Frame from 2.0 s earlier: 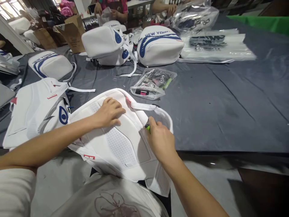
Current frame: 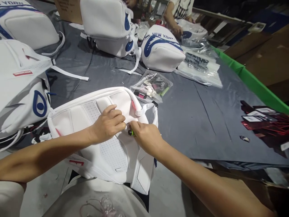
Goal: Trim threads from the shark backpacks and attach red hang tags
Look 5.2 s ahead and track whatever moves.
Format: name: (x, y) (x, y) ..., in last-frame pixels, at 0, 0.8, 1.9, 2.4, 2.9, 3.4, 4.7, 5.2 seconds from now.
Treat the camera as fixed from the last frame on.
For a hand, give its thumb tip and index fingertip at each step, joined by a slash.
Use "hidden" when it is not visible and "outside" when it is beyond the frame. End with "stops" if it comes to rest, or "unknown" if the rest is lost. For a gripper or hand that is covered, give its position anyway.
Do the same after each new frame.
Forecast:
white shark backpack: (107, 142) (107, 140) (105, 131) (101, 129) (103, 131) (102, 131) (99, 178) (108, 175)
green pen with black ends: (131, 132) (146, 97) (158, 138) (153, 133) (159, 135) (153, 133) (120, 210) (146, 171)
left hand: (122, 122)/(122, 126) (113, 114)/(114, 101) (133, 131)/(131, 133) (131, 130)/(130, 133) (131, 131)/(130, 132) (131, 131)/(130, 132) (102, 192)/(90, 191) (120, 131)/(121, 103)
right hand: (135, 128)/(132, 129) (133, 91)/(130, 95) (143, 131)/(145, 132) (140, 128)/(142, 131) (144, 129)/(145, 131) (141, 128)/(143, 130) (111, 183)/(103, 197) (135, 158)/(138, 153)

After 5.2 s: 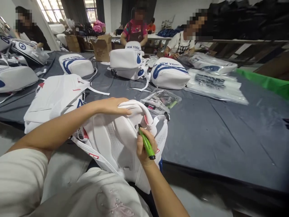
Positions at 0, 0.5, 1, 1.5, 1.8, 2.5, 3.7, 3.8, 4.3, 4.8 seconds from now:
white shark backpack: (121, 143) (118, 142) (112, 144) (115, 142) (116, 143) (115, 143) (115, 140) stops
green pen with black ends: (146, 143) (138, 136) (119, 144) (136, 125) (135, 116) (134, 119) (129, 127) (131, 128) (129, 127) (127, 128)
left hand: (130, 113)/(131, 103) (88, 123)/(84, 130) (122, 118)/(135, 104) (119, 122)/(136, 107) (122, 121)/(133, 108) (125, 125)/(138, 109) (123, 118)/(136, 111) stops
right hand: (140, 137)/(141, 130) (127, 129)/(129, 124) (117, 141)/(114, 134) (128, 126)/(135, 116) (125, 126)/(133, 111) (128, 125)/(134, 112) (127, 126)/(124, 125) (127, 127)/(124, 126) stops

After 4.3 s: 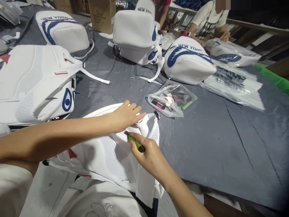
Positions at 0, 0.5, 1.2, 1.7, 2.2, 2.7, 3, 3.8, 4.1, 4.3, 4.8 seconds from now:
white shark backpack: (113, 154) (112, 153) (107, 155) (120, 159) (119, 160) (119, 164) (116, 164) (114, 154) (111, 152) (112, 153) (113, 154)
green pen with black ends: (135, 142) (132, 141) (129, 141) (136, 145) (126, 139) (124, 134) (120, 135) (124, 131) (128, 134) (143, 115) (123, 97)
left hand: (127, 122)/(144, 114) (128, 122)/(144, 115) (124, 123)/(143, 114) (111, 121)/(135, 102) (110, 121)/(137, 103) (114, 118)/(135, 105) (106, 120)/(131, 103) (110, 115)/(127, 99) stops
right hand: (132, 142)/(126, 137) (131, 144)/(125, 138) (130, 143)/(127, 144) (131, 147)/(122, 141) (125, 140)/(120, 130) (123, 136)/(117, 127) (120, 138)/(115, 127) (121, 132)/(116, 123) (126, 134)/(120, 127) (137, 123)/(134, 111) (113, 113)/(120, 98)

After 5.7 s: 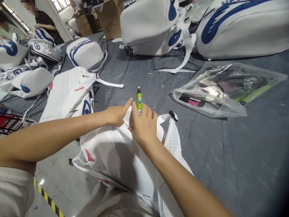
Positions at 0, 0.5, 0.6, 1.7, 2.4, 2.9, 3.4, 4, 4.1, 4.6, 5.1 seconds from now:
white shark backpack: (131, 162) (130, 163) (130, 163) (129, 160) (129, 161) (126, 161) (125, 158) (126, 158) (125, 158) (127, 158) (129, 159)
green pen with black ends: (139, 102) (142, 103) (142, 103) (138, 133) (131, 131) (130, 130) (216, 116) hidden hidden hidden hidden
left hand: (123, 122)/(132, 99) (124, 123)/(133, 100) (123, 123)/(133, 101) (127, 123)/(133, 99) (125, 121)/(133, 100) (125, 120)/(133, 100) (127, 117)/(130, 104) stops
right hand: (131, 125)/(134, 103) (135, 126)/(135, 104) (134, 126)/(134, 104) (142, 137)/(134, 134) (138, 141)/(130, 131) (137, 141)/(130, 136) (218, 125)/(221, 116) (211, 112)/(206, 113) (213, 110)/(211, 111) (189, 103)/(192, 100) (191, 106)/(191, 109)

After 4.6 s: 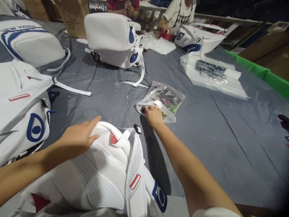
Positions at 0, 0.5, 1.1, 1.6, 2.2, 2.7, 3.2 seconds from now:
white shark backpack: (97, 178) (100, 179) (97, 177) outside outside (96, 196) (96, 191)
small black and pink packet: hidden (145, 111) (147, 112) (109, 184) (104, 195) (101, 154) (92, 139)
left hand: (96, 133)/(98, 119) (97, 133)/(99, 118) (95, 133)/(97, 117) (108, 194)/(101, 192) (79, 215)/(83, 192) (76, 154)/(68, 137) (79, 151)/(70, 136)
right hand: (146, 112)/(147, 110) (147, 115)/(147, 116) (152, 116)/(150, 118) (126, 185)/(112, 197) (109, 198)/(109, 195) (101, 150)/(97, 153) (94, 142)/(90, 141)

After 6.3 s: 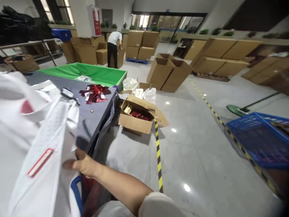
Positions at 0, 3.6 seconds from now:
right hand: (62, 169)/(59, 155) (90, 151)/(92, 150)

